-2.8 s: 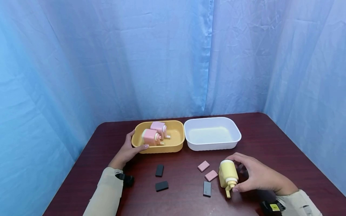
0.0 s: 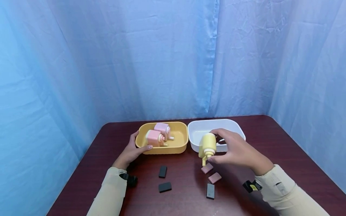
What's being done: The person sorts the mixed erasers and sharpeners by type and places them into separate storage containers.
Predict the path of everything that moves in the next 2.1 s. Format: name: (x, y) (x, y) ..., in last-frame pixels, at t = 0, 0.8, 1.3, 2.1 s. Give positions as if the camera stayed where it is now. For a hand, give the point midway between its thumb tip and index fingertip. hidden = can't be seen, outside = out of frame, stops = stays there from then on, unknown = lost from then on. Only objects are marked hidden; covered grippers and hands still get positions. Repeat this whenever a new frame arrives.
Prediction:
yellow pencil sharpener: (208, 146) (199, 136) (192, 130) (182, 128)
right hand: (211, 147) (202, 137) (194, 132) (185, 130)

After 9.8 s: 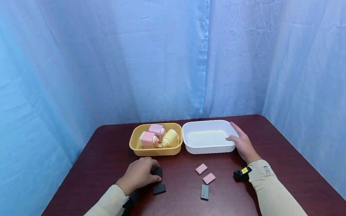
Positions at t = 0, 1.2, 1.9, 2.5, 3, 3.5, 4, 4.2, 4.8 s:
black eraser: (158, 173) (184, 144) (190, 136) (193, 144) stops
left hand: (163, 173) (188, 144) (194, 136) (196, 138) (197, 145) (202, 154) (204, 166) (203, 169) (201, 171)

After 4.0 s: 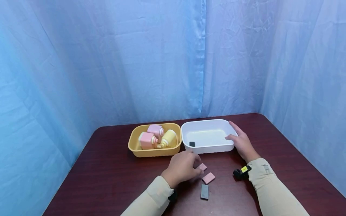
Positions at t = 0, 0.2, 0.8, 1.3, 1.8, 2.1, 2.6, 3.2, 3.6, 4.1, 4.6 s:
pink eraser: (202, 168) (202, 168) (201, 168) (201, 167) (203, 160) (204, 154) (203, 143) (201, 141) (201, 140) (202, 142) (204, 144)
left hand: (203, 166) (203, 169) (200, 171) (201, 168) (203, 161) (203, 155) (203, 143) stops

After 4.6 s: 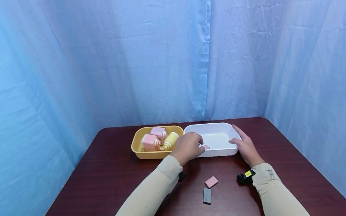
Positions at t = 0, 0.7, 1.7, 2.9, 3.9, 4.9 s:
pink eraser: (211, 182) (211, 182) (211, 182) (214, 180) (214, 180) (214, 167)
left hand: (207, 145) (206, 146) (211, 160) (216, 178) (217, 180) (216, 167)

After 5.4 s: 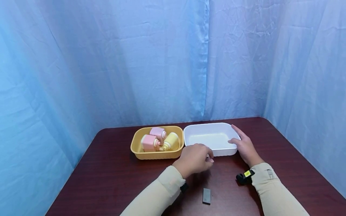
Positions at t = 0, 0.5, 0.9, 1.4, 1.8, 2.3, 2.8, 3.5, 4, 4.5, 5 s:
pink eraser: (211, 160) (208, 155) (207, 151) (202, 144) (201, 142) (201, 141) hidden hidden hidden hidden hidden
left hand: (215, 160) (212, 155) (210, 150) (208, 144) (207, 142) (206, 141) (206, 141) (203, 142) (196, 147) (184, 159) (168, 181)

